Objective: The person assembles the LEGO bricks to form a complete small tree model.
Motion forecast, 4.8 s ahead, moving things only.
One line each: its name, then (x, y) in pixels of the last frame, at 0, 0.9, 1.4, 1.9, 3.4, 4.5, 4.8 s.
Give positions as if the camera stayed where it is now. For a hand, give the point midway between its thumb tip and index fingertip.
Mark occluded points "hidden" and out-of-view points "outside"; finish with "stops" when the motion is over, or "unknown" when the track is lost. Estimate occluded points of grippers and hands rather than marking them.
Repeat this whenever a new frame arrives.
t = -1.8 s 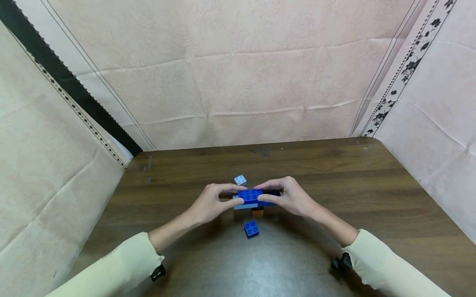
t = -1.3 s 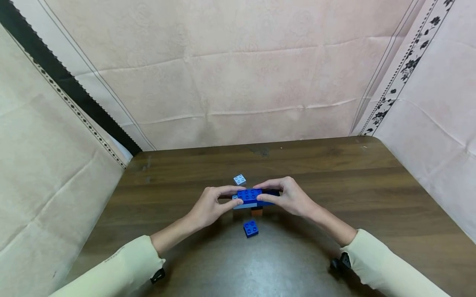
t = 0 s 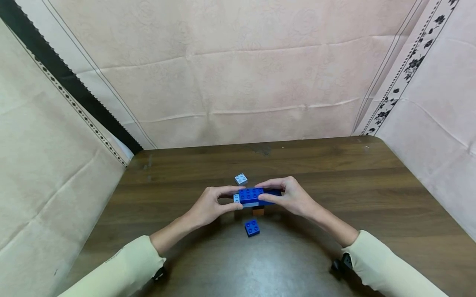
dark blue 2x2 LEGO brick: (252, 228) (252, 228) (252, 228) (252, 228) (263, 198) (270, 192) (270, 192)
left hand: (242, 197) (238, 195) (235, 205) (246, 223) (262, 199) (269, 191) (269, 191)

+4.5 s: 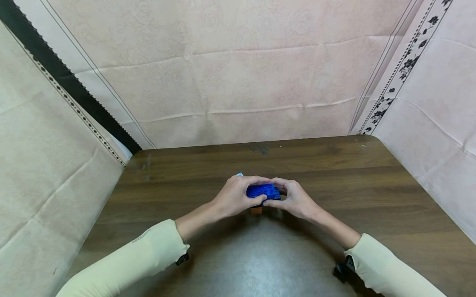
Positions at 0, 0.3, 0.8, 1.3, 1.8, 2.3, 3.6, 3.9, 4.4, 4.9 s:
left hand: (267, 189) (267, 190) (267, 191) (266, 192) (258, 188) (235, 180) (239, 195) (239, 193) (235, 181) (239, 177)

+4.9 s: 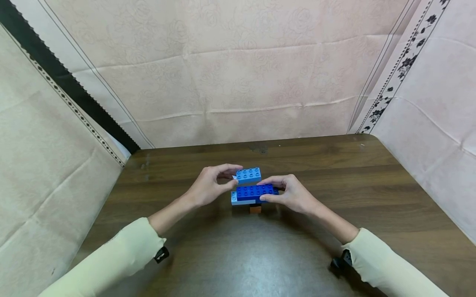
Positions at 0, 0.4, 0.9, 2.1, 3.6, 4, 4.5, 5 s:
sky blue 2x4 LEGO brick: (248, 175) (254, 184) (254, 187) stops
left hand: (238, 176) (244, 184) (245, 188) (246, 189) (245, 187) (245, 187) (243, 181) (233, 168)

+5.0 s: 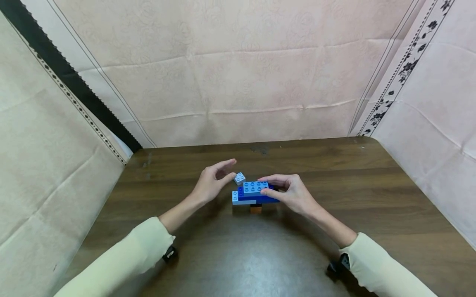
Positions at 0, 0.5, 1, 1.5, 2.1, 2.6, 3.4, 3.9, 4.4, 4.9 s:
pale blue 2x2 LEGO brick: (239, 178) (239, 178) (239, 178) (239, 178) (238, 172) (243, 173) (255, 182) stops
left hand: (234, 168) (236, 173) (237, 176) (237, 177) (235, 172) (241, 172) (252, 181) (253, 183) stops

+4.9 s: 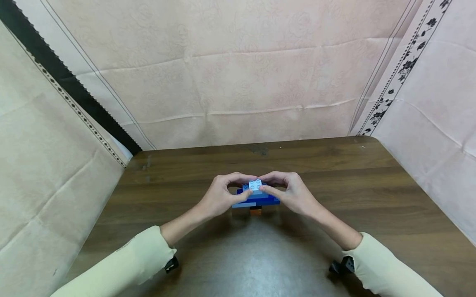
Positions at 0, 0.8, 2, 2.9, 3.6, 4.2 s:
blue LEGO tree model with brown trunk: (255, 200) (255, 201) (257, 201) (257, 201) (255, 190) (252, 186)
dark blue 2x2 LEGO brick: hidden hidden (271, 195) (271, 195) (267, 185) (263, 180)
sky blue 2x4 LEGO brick: (256, 196) (255, 196) (256, 194) (257, 194) (253, 178) (251, 175)
pale blue 2x2 LEGO brick: (255, 186) (255, 186) (256, 187) (256, 184) (253, 172) (251, 169)
left hand: (253, 186) (251, 186) (236, 200) (234, 201) (233, 192) (232, 189)
right hand: (257, 186) (258, 188) (273, 198) (273, 198) (271, 191) (269, 187)

